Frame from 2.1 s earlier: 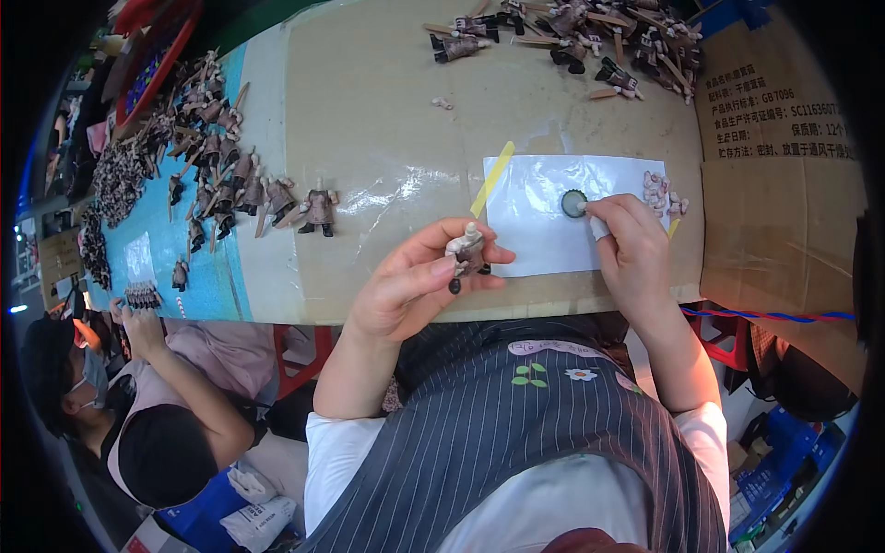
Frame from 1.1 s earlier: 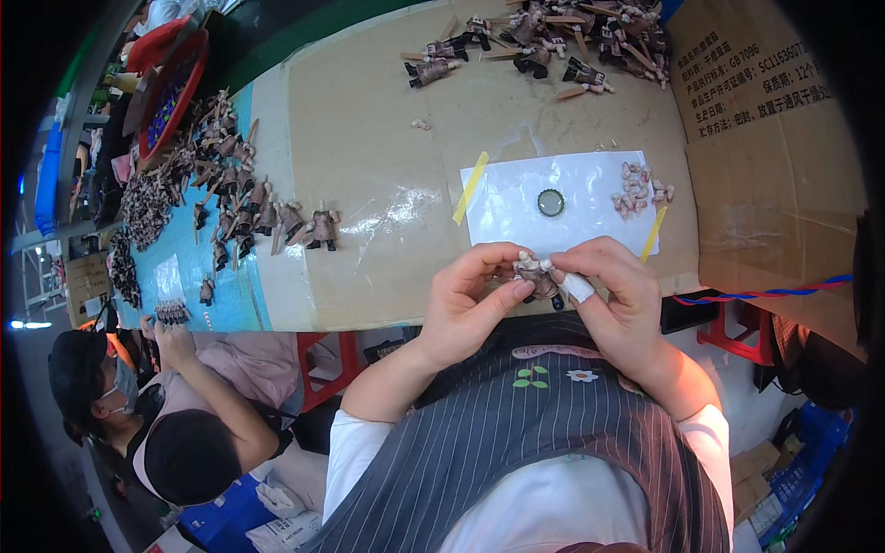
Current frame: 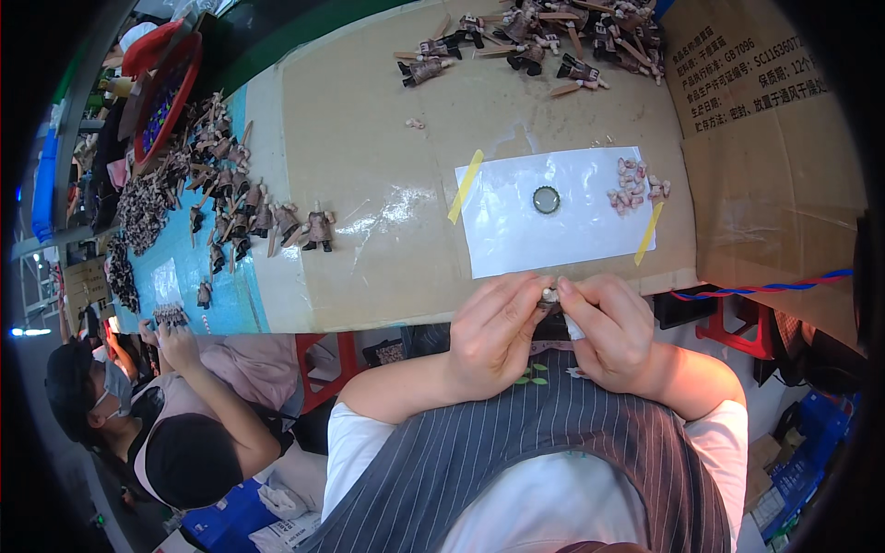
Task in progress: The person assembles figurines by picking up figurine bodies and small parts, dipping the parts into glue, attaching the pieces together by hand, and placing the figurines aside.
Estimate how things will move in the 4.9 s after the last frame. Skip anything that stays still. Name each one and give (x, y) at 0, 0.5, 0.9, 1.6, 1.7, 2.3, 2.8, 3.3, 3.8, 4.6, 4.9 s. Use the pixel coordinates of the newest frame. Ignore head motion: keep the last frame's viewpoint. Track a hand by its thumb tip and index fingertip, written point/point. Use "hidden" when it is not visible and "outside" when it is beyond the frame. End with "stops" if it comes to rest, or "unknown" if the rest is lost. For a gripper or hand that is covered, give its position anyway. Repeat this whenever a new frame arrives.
brown-coated figurine: (549, 296) (548, 295) (559, 291) (586, 288) (586, 292) (392, 198) (340, 192) (293, 189) stops
brown-coated figurine: (423, 71) (423, 71) (423, 71) (423, 71) (423, 71) (423, 71) (423, 71) (423, 71) (402, 65) (486, 247) (490, 266)
small pink figurine part: hidden hidden hidden hidden hidden hidden hidden (646, 206) (635, 209) (613, 215) (566, 206)
left hand: (534, 308)/(544, 277) (537, 300)/(543, 277) (537, 289)/(550, 271) (553, 292)/(570, 283) (553, 295)/(571, 283) (377, 204)/(365, 169) (281, 164)/(267, 150) (398, 75)/(386, 47) (400, 73)/(394, 61) (481, 260)/(486, 222) (496, 278)/(491, 242)
right hand: (581, 319)/(563, 281) (578, 315)/(563, 279) (578, 307)/(570, 274) (586, 288)/(575, 240) (574, 292)/(552, 258) (658, 223)/(659, 198) (613, 219)/(612, 199) (646, 233)/(648, 214) (616, 218)/(613, 208) (630, 233)/(620, 217) (596, 226)/(579, 206)

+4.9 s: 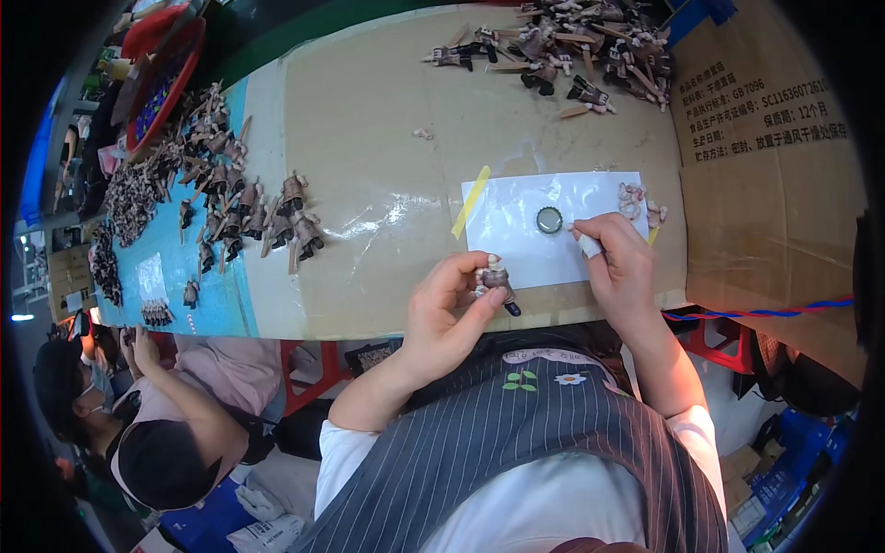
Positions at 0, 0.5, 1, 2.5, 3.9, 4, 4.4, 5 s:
brown-coated figurine: (495, 283) (494, 273) (523, 278) (567, 308) (583, 316) (583, 315) (582, 323) (574, 324)
small pink figurine part: (568, 227) (565, 223) (568, 249) (571, 294) hidden hidden hidden hidden
left hand: (498, 295)/(495, 259) (497, 289)/(491, 255) (515, 291)/(518, 249) (546, 317)/(562, 284) (558, 312)/(578, 293) (558, 311)/(577, 293) (561, 333)/(576, 319) (548, 337)/(571, 312)
right hand: (596, 247)/(582, 228) (587, 251)/(572, 227) (590, 262)/(578, 245) (592, 327)/(585, 289) (599, 324)/(597, 301) (600, 324)/(597, 302) (584, 323)/(561, 289) (577, 318)/(550, 300)

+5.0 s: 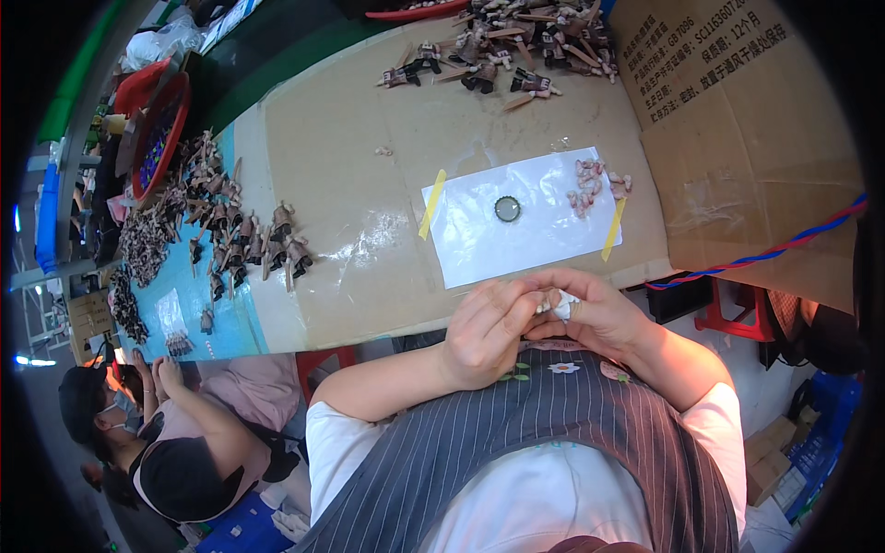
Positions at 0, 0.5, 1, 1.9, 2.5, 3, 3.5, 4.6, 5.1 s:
brown-coated figurine: (543, 303) (334, 238) (296, 226) stops
brown-coated figurine: (398, 77) (398, 77) (398, 77) (398, 274) (481, 274) (479, 269) (478, 263) (509, 272) (525, 274)
small pink figurine part: hidden hidden (616, 202) (603, 222) (562, 222) (522, 209) (526, 209) (525, 258) (535, 264)
left hand: (523, 319)/(535, 290) (346, 234)/(330, 208) (363, 155)/(343, 123) (360, 255)/(395, 248) (476, 286)/(470, 256) (472, 284)/(467, 253) (473, 275)/(470, 244) (498, 283)/(505, 249) (512, 287)/(517, 251)
right hand: (546, 296)/(521, 284) (628, 206)/(620, 182) (626, 215)/(619, 194) (619, 238)/(611, 221) (593, 239)/(572, 219) (540, 220)/(535, 210) (554, 223)/(537, 209) (563, 276)/(532, 248) (569, 276)/(544, 257)

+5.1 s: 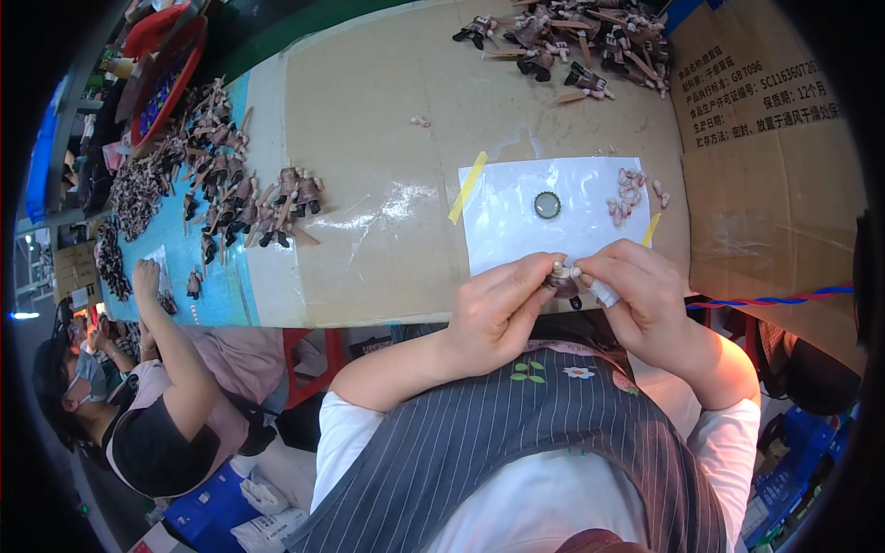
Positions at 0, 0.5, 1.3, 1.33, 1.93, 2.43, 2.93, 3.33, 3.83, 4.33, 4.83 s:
brown-coated figurine: (563, 279) (570, 278) (575, 302) (575, 302) (568, 306) (566, 280) (566, 299) (561, 307) (564, 303) (563, 300) (559, 294)
small pink figurine part: (574, 270) (581, 268) (583, 297) (583, 297) hidden hidden hidden hidden hidden hidden hidden
left hand: (544, 289)/(558, 254) (546, 286)/(566, 252) (552, 312)/(571, 278) (551, 317)/(570, 280) (536, 320)/(561, 283) (536, 294)/(553, 276) (541, 309)/(562, 301) (531, 315)/(558, 297) (532, 321)/(558, 292) (529, 322)/(559, 290) (526, 313)/(554, 285)
right hand: (604, 288)/(587, 265) (606, 288)/(590, 262) (603, 316)/(594, 283) (602, 317)/(593, 285) (587, 314)/(584, 285) (591, 304)/(587, 269) (567, 302)/(541, 278) (564, 303)/(537, 288) (563, 303)/(537, 283) (565, 297)/(537, 282) (560, 291)/(535, 278)

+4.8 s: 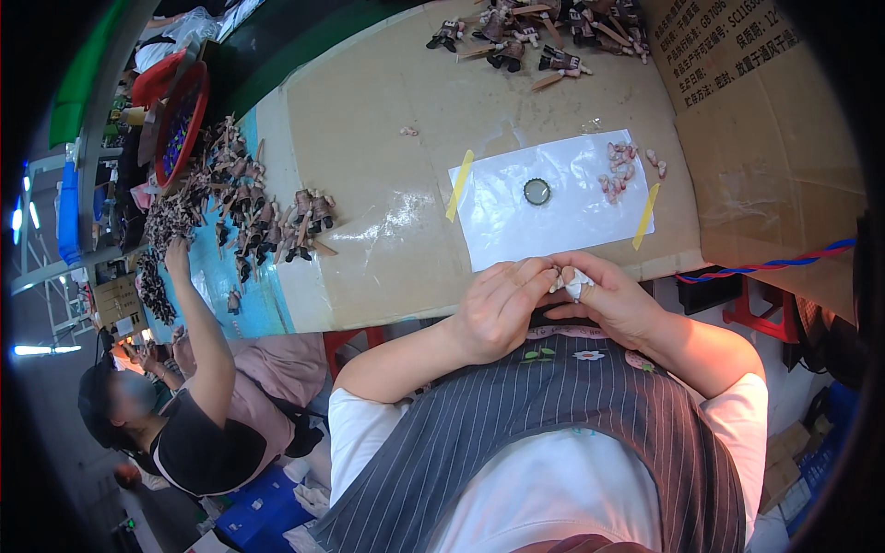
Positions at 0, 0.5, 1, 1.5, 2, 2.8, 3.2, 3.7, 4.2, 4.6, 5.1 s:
brown-coated figurine: (560, 278) (548, 277) (549, 284) (563, 320) (559, 327) (555, 335) (554, 337) (555, 343) (553, 326) (563, 288) (565, 287)
left hand: (531, 299)/(549, 269) (526, 281)/(541, 268) (556, 300)/(554, 255) (573, 345)/(567, 280) (557, 345)/(560, 296) (549, 350)/(556, 308) (544, 351)/(554, 310) (544, 359)/(555, 318) (545, 345)/(557, 299) (568, 350)/(582, 251) (571, 335)/(585, 256)
right hand: (560, 275)/(538, 264) (575, 269)/(542, 260) (565, 286)/(543, 261) (564, 319)/(548, 278) (557, 329)/(549, 299) (555, 336)/(549, 305) (553, 338)/(549, 303) (552, 345)/(549, 307) (551, 334)/(548, 303) (569, 305)/(571, 275) (572, 299)/(572, 274)

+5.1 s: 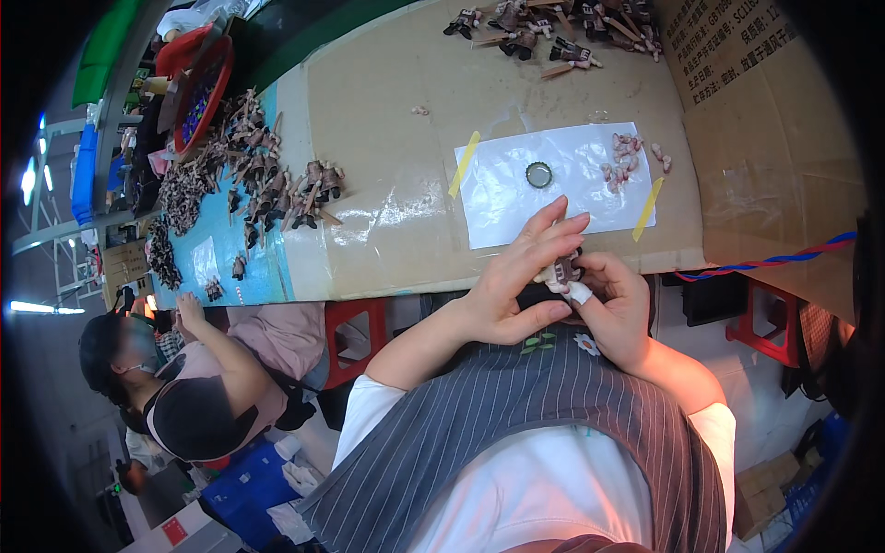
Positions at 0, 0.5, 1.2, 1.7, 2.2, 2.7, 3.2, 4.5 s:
brown-coated figurine: (561, 271) (553, 294) (556, 334) (554, 335) (556, 309) (513, 256) (457, 226) (423, 284)
left hand: (563, 318)/(581, 238) (538, 308)/(552, 279) (548, 341)/(558, 310) (542, 343)/(552, 314) (547, 312)/(559, 289) (508, 268)/(509, 247) (456, 242)/(445, 221) (410, 299)/(444, 298)
right hand: (568, 285)/(570, 261) (576, 296)/(572, 267) (566, 341)/(576, 336) (562, 336)/(575, 338) (570, 309)/(580, 317) (627, 234)/(621, 218) (638, 205)/(630, 187) (565, 300)/(558, 283)

